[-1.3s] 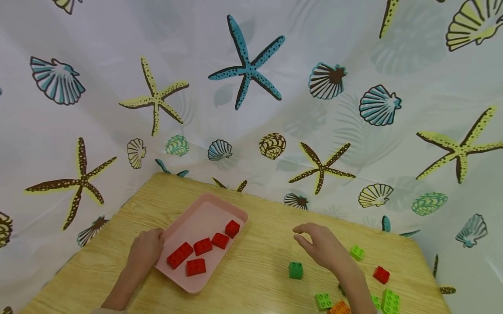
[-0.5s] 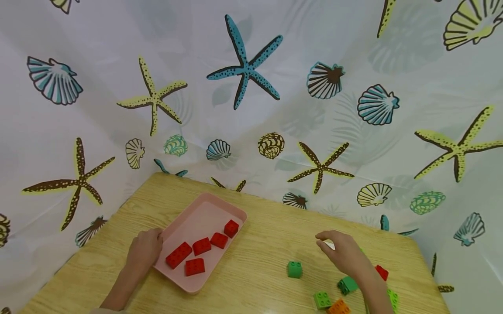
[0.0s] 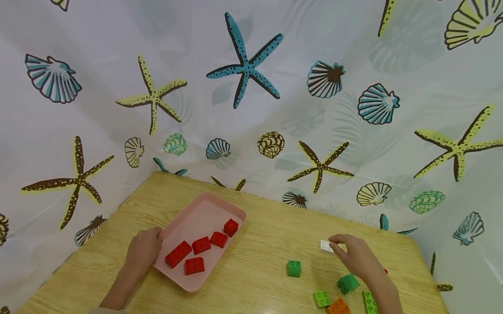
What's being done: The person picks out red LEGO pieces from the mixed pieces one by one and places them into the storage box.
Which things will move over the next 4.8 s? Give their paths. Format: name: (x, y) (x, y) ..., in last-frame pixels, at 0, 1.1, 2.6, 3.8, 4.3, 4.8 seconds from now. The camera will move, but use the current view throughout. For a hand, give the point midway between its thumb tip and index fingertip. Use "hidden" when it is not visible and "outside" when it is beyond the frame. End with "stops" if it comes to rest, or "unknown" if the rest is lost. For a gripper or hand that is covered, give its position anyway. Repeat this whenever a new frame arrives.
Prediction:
right hand: (326, 240) (340, 246) (356, 252) (368, 258) stops

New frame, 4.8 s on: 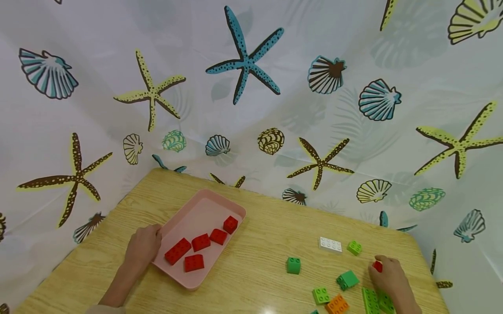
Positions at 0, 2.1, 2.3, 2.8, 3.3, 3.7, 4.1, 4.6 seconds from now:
small red LEGO brick: (378, 267) (379, 266) (379, 265) (378, 261) (374, 255) (369, 249) (363, 246) (355, 241)
right hand: (369, 257) (369, 260) (367, 258) (369, 255) (365, 248) (361, 241) (354, 239) (347, 236)

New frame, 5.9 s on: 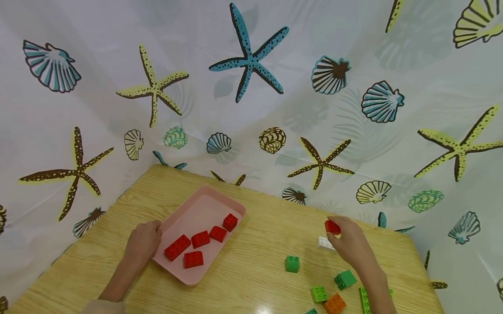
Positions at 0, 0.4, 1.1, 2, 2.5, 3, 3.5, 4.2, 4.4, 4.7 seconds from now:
small red LEGO brick: (332, 228) (327, 224) (316, 221) (303, 218) (293, 218) (284, 220) (274, 219) (261, 221) (256, 221) (249, 222)
right hand: (326, 223) (321, 220) (311, 217) (299, 214) (289, 215) (280, 217) (271, 217) (260, 219) (255, 220) (248, 221)

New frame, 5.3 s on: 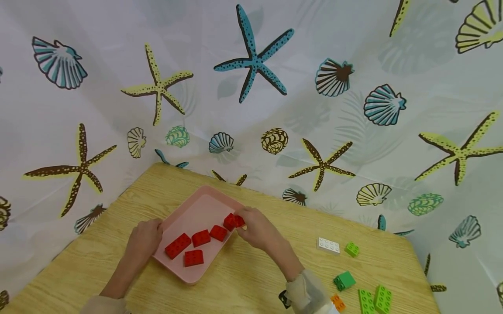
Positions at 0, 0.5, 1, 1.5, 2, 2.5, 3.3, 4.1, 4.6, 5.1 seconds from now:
small red LEGO brick: (239, 221) (232, 219) (226, 219) (220, 218) (215, 219) (210, 218) (209, 217) (204, 219) stops
right hand: (238, 220) (232, 217) (227, 216) (222, 215) (216, 215) (213, 215) (212, 214) (207, 216) stops

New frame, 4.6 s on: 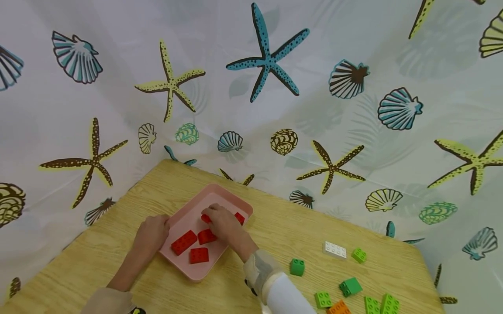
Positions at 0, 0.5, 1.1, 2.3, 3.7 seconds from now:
right hand: (210, 216) (211, 216) (211, 215) (211, 214) (225, 211)

